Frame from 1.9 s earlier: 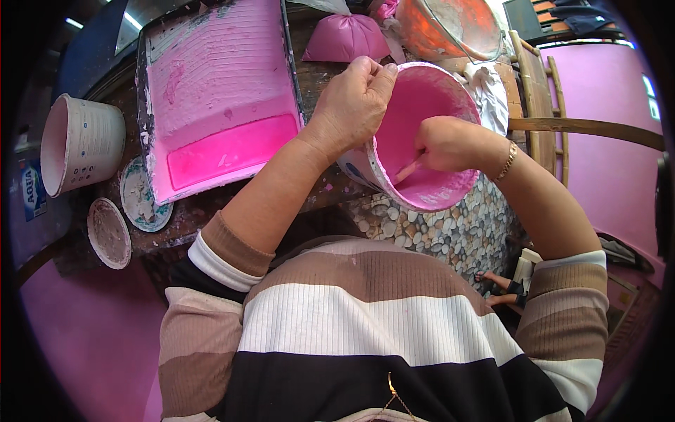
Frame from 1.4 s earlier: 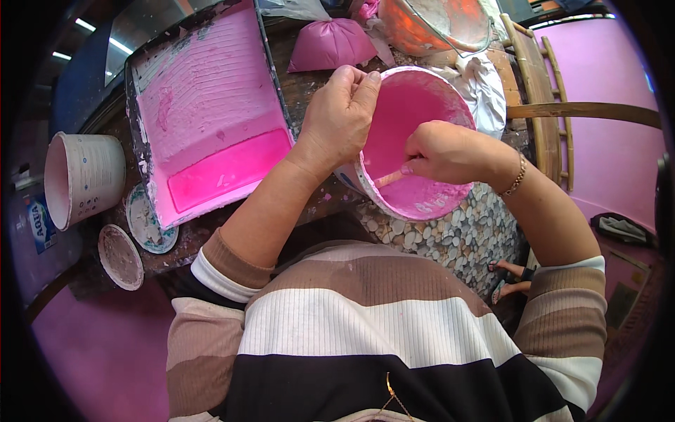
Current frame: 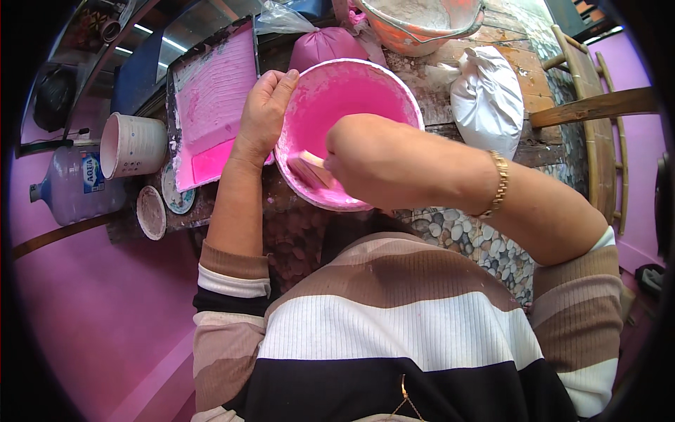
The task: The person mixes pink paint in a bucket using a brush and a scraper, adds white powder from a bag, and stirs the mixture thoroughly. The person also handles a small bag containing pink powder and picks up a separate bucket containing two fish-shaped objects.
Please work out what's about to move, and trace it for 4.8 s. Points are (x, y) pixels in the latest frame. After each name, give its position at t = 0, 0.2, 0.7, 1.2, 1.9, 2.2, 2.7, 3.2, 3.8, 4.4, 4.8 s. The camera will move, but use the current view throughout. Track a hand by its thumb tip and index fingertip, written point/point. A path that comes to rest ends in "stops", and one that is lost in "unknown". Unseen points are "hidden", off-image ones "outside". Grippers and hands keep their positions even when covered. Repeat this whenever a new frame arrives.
white bucket of pink paint: (348, 134) (349, 133) (362, 130) (368, 125) (343, 120) (332, 125) (329, 129) (320, 137) (338, 119) stops
wooden paintbrush with red tip: (322, 168) (321, 160) (341, 166) (328, 144) (391, 121) (378, 132) (376, 134) (362, 118) (352, 107) (306, 139) (289, 142)
metal scraper with dark handle: (374, 51) (374, 51) (374, 51) (374, 51) (374, 51) (374, 51) (374, 51) (374, 51) (374, 51) (374, 51) (419, 82)
left hand: (293, 71)/(299, 88) (295, 71)/(300, 88) (310, 70)/(304, 88) (310, 71)/(303, 84) (276, 83)/(274, 97) (268, 89)/(266, 103) (265, 90)/(265, 103) (253, 105)/(253, 119) (331, 116)/(341, 114) (309, 149)/(301, 153) (299, 146)/(286, 148)
right hand: (336, 167)/(357, 169) (332, 158)/(346, 160) (346, 145)/(361, 153) (337, 134)/(348, 135) (409, 128)/(414, 125) (404, 150)/(403, 144) (411, 148)/(407, 143) (389, 162)/(380, 139) (352, 159)/(354, 126) (396, 89)/(401, 80) (438, 97)/(446, 97)

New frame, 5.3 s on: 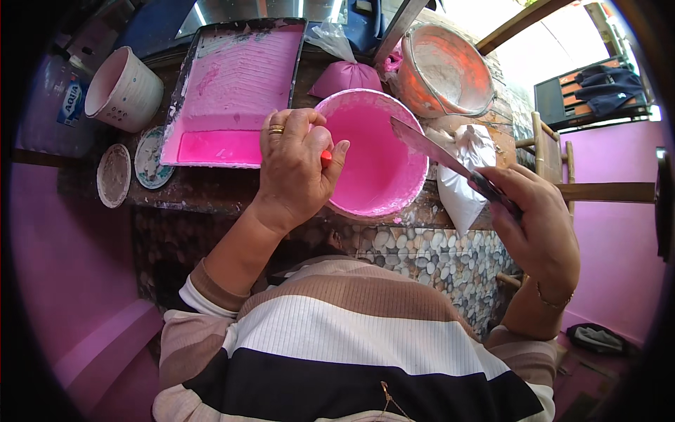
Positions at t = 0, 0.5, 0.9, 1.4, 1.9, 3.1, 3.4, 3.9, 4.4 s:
wooden paintbrush with red tip: (326, 157) (336, 161) (333, 159) (334, 164) (337, 167) (341, 166) (343, 164) (340, 162) (336, 166)
metal scraper with dark handle: (454, 165) (380, 114) (381, 110) (362, 108) (349, 119) (358, 118) (360, 120) (365, 123) (368, 169)
right hand: (501, 206)/(487, 184) (431, 135)/(430, 138) (424, 122)/(428, 120) (407, 133)/(407, 134) (387, 141)/(390, 142) (396, 130)/(403, 140) (386, 114)/(396, 123) (421, 112)/(420, 105) (420, 169)/(424, 171)

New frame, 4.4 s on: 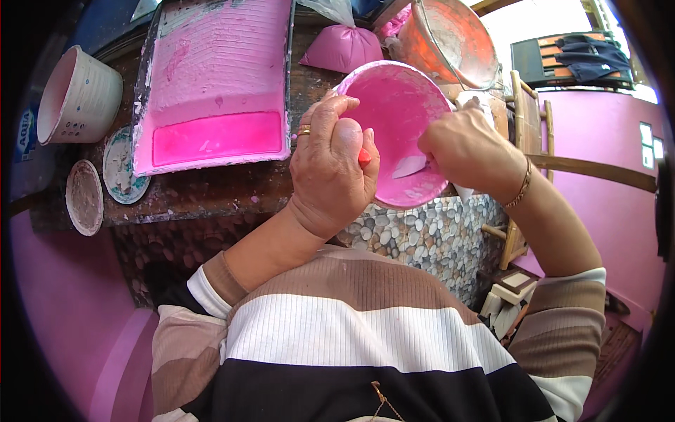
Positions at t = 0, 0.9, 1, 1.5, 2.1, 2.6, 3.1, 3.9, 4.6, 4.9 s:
white bucket of pink paint: (395, 134) (389, 132) (389, 132) (394, 132) (389, 132) (391, 131) (387, 131) (389, 129) (386, 128) (382, 126)
wooden paintbrush with red tip: (364, 155) (340, 154) (340, 154) (342, 154) (339, 157) (341, 156) (342, 158) (354, 167) (354, 167) (362, 167)
metal scraper with dark handle: (416, 165) (419, 170) (410, 178) (378, 175) (378, 178) (386, 175) (411, 162) (378, 177) (391, 174) (421, 145)
left hand: (364, 133)/(354, 140) (349, 137)/(342, 143) (348, 137)/(341, 144) (350, 136)/(342, 147) (348, 138)/(338, 150) (348, 138)/(341, 149) (351, 140)/(342, 147) (356, 134)/(349, 147) (357, 134)/(351, 146) (363, 137)/(354, 144)
right hand: (447, 151)/(452, 153) (441, 149)/(443, 145) (427, 157)/(432, 151) (401, 160)/(405, 152) (405, 161)/(403, 157) (400, 154)/(402, 149) (419, 148)/(421, 144) (398, 171)/(402, 166) (417, 159)/(425, 159) (446, 140)/(457, 142)

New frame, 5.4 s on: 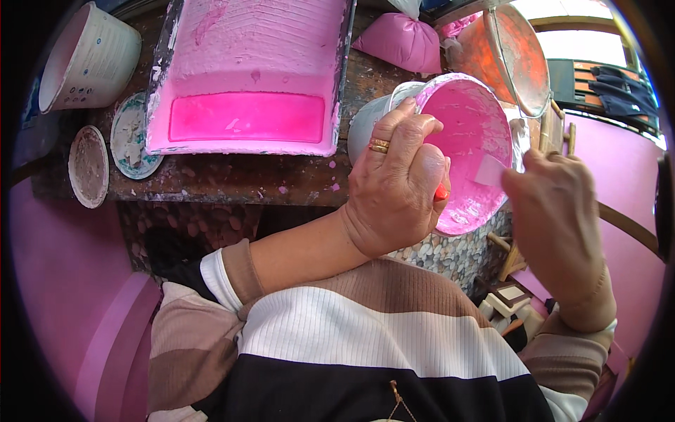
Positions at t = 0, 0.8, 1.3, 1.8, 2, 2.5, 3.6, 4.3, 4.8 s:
white bucket of pink paint: (439, 152) (436, 151) (437, 150) (454, 152) (460, 155) (463, 159) (454, 154) (453, 152) (458, 155)
wooden paintbrush with red tip: (441, 192) (445, 191) (441, 190) (426, 190) (417, 187) (403, 174) (392, 156) (392, 153) (399, 154)
metal scraper with dark handle: (498, 174) (498, 151) (474, 184) (502, 166) (499, 153) (530, 198) (515, 210) (509, 196) (504, 192)
left hand: (441, 162)/(429, 164) (443, 174)/(435, 163) (441, 164)/(431, 165) (435, 163)/(427, 165) (430, 161)/(422, 166) (422, 152)/(413, 160) (410, 138)/(400, 149) (408, 136)/(398, 144) (414, 135)/(405, 142)
right hand: (515, 187)/(515, 194) (523, 174)/(516, 171) (506, 183)/(505, 184) (530, 193)/(526, 176) (540, 195)/(539, 173) (539, 238)/(553, 219) (530, 243)/(516, 229) (516, 231)/(529, 215) (516, 227)/(525, 209)

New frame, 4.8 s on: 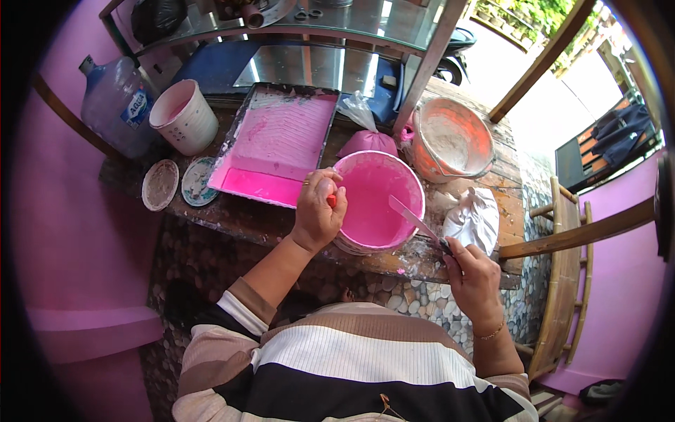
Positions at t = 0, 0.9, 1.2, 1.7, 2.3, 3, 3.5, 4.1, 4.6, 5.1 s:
white bucket of pink paint: (376, 202) (357, 211) (342, 212) (343, 214) (359, 212) (358, 224) (374, 191) (371, 187) (367, 210) (372, 203)
wooden paintbrush with red tip: (332, 199) hidden hidden hidden hidden hidden hidden hidden hidden (377, 191)
metal scraper with dark handle: (424, 227) (179, 102) (191, 117) (186, 104) (182, 78) (187, 114) (181, 172) (201, 180) (206, 184) (206, 184)
left hand: (342, 189)/(335, 192) (385, 207)/(379, 198) (387, 215)/(383, 205) (391, 222)/(389, 211) (384, 216)/(381, 206) (393, 230)/(400, 211) (388, 245)/(398, 226) (379, 252)/(386, 237) (379, 212)/(381, 200) (386, 185)/(373, 182)
right hand: (449, 259)/(451, 239) (169, 90)/(174, 89) (174, 104)/(179, 104) (178, 93)/(184, 94) (177, 71)/(175, 69) (192, 122)/(186, 113) (182, 175)/(186, 163) (194, 205)/(194, 191) (288, 141)/(285, 125) (378, 216)/(381, 204)

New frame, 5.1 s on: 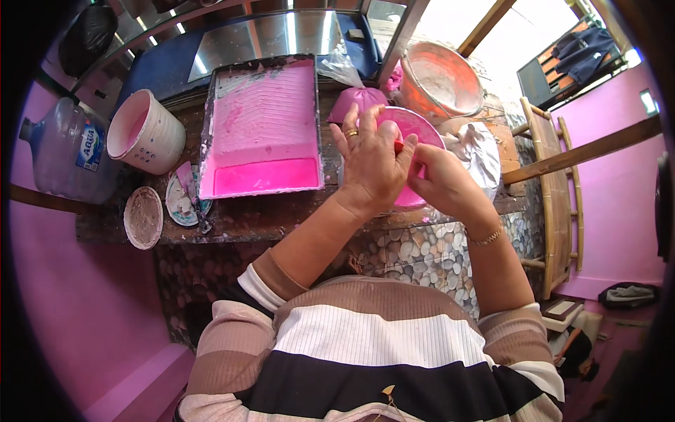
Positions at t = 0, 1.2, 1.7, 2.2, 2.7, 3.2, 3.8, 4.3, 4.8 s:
wooden paintbrush with red tip: (402, 149) (460, 160) (464, 164) (463, 165) (461, 174) (472, 185) (479, 183) (480, 197) (463, 192)
right hand: (408, 174)/(406, 161) (477, 147)/(465, 156) (481, 154)/(468, 166) (497, 146)/(480, 162) (474, 180)/(464, 169) (478, 185)/(470, 181) (485, 203)/(484, 184) (479, 217)/(482, 205) (468, 215)/(465, 206)

